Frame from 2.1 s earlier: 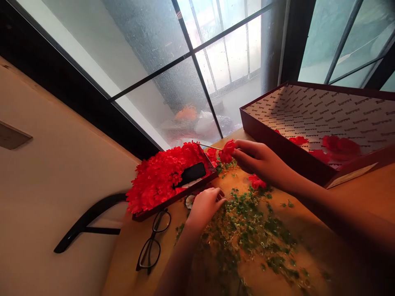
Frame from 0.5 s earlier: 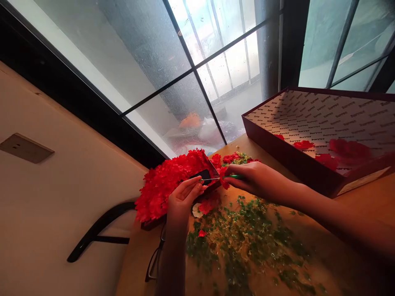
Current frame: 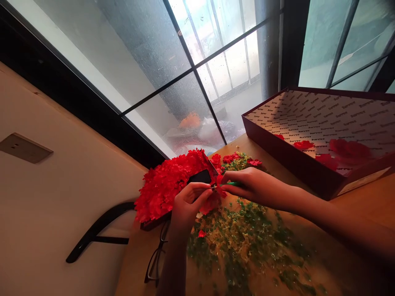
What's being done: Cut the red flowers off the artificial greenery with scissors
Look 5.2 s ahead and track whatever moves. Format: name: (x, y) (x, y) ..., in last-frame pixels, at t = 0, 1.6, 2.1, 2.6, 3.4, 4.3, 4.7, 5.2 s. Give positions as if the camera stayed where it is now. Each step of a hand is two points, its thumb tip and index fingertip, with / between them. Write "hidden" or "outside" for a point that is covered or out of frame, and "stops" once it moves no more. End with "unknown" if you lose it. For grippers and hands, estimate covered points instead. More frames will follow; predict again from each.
green-handled awl: (228, 183) hidden hidden (270, 134) (231, 192) (221, 199) (226, 161) (226, 165)
left hand: (213, 192)/(210, 187) (209, 192)/(210, 190) (217, 200)/(219, 200) (227, 214)/(227, 214) (205, 198)/(201, 195) (218, 204)/(213, 200) (201, 199)/(201, 199) (205, 201)/(206, 203)

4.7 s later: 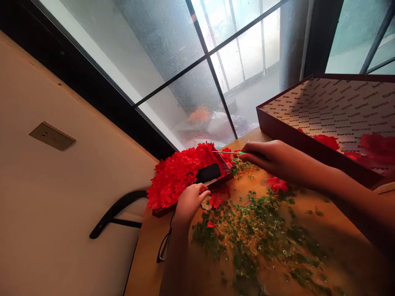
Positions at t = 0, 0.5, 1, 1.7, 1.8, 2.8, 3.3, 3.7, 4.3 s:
green-handled awl: (239, 153) (239, 157) (230, 174) (229, 175) (228, 177) (239, 147) (231, 161) (218, 186) (222, 180)
red fabric flower: (218, 197) (219, 197) (205, 179) (207, 178) (214, 179) (232, 144) (219, 160) (208, 186) (213, 182)
left hand: (211, 191)/(210, 191) (214, 194)/(215, 195) (202, 179)/(202, 177) (203, 180)/(205, 178) (208, 182)/(210, 178) (181, 187)/(181, 185) (178, 180)/(180, 178) (194, 179)/(193, 177) (193, 179)/(191, 180)
right hand: (242, 158)/(248, 162) (242, 160)/(248, 164) (234, 177)/(236, 177) (232, 178)/(236, 179) (230, 179)/(234, 180) (243, 152)/(245, 157) (234, 166)/(233, 171) (222, 192)/(222, 193) (226, 185)/(227, 187)

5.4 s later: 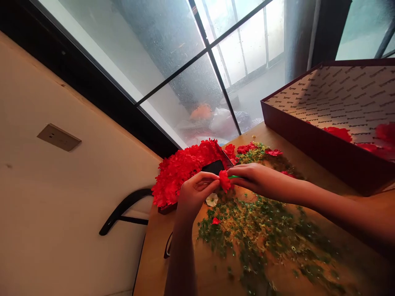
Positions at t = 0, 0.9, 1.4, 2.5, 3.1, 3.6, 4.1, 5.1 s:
green-handled awl: (232, 177) (242, 151) (237, 169) (236, 168) (234, 172) (236, 177) (236, 183) (237, 177)
red fabric flower: (225, 181) (238, 151) (229, 171) (228, 170) (225, 177) (230, 183) (231, 186) (229, 179)
red fabric petal layer: (223, 181) (236, 151) (227, 171) (226, 170) (223, 177) (228, 183) (229, 186) (228, 179)
left hand: (221, 183)/(220, 180) (248, 194)/(249, 192) (199, 168)/(198, 167) (211, 172)/(203, 167) (217, 179)/(215, 176) (226, 186)/(225, 182) (226, 191)/(225, 187) (211, 188)/(207, 179)
right hand: (231, 184)/(224, 183) (243, 154)/(238, 158) (236, 175)/(232, 175) (233, 174)/(232, 175) (234, 178)/(229, 179) (243, 181)/(232, 182) (234, 192)/(235, 192) (232, 185)/(231, 183)

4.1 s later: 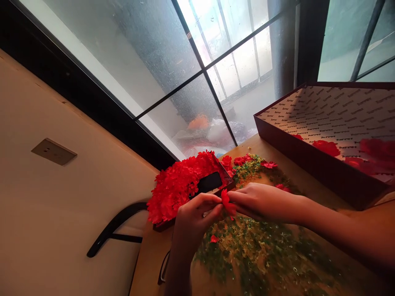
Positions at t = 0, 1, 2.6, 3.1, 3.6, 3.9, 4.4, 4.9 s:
green-handled awl: (233, 200) (234, 194) hidden (277, 184) (275, 193) (268, 209) (267, 208) (265, 214)
red fabric flower: (228, 203) (226, 195) hidden hidden hidden hidden hidden hidden
red fabric petal layer: (226, 203) (225, 195) hidden hidden hidden hidden hidden hidden
left hand: (223, 208)/(222, 204) (207, 207)/(204, 197) (231, 216)/(235, 209) (227, 207)/(229, 206) (229, 200)/(229, 202) (238, 200)/(237, 195) (244, 206)/(242, 200) (261, 215)/(260, 214)
right hand: (231, 209)/(232, 209) (229, 203)/(228, 199) unknown

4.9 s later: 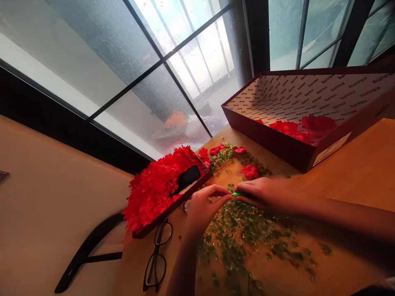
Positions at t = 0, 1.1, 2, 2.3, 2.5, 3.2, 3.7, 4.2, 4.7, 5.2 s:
green-handled awl: (236, 194) (243, 166) (241, 169) (240, 171) (240, 173) (239, 177) (236, 182) (237, 182) (236, 184) (235, 185)
red fabric flower: hidden hidden (212, 188) (208, 187) (214, 190) (231, 187) (211, 181) (214, 182) (216, 181) (227, 185)
left hand: (231, 196)/(231, 196) (155, 208)/(149, 201) (210, 185)/(210, 185) (210, 183)/(206, 180) (218, 184)/(214, 181) (230, 188)/(229, 183) (211, 182)/(207, 182) (212, 182)/(210, 180) (215, 183)/(214, 180) (209, 183)/(209, 176)
right hand: (239, 200)/(240, 198) (243, 172)/(237, 169) (241, 174)/(237, 173) (239, 176)/(237, 176) (236, 185)/(234, 178) (235, 185)/(238, 186) (239, 186)/(238, 188) (239, 187)/(239, 190) (238, 188)/(238, 191) (239, 190)/(231, 185)

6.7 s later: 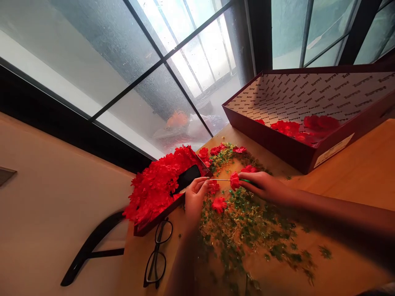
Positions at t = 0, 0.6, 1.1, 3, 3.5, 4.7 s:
green-handled awl: (241, 180) (241, 182) (242, 185) hidden hidden (253, 178)
red fabric flower: (219, 205) (219, 205) (219, 205) (219, 205) (217, 206) (214, 186)
left hand: (209, 182)/(209, 179) (207, 182)/(207, 183) (216, 188)/(217, 188) (199, 192)/(200, 185) (220, 211)/(222, 202) (215, 190)/(209, 181)

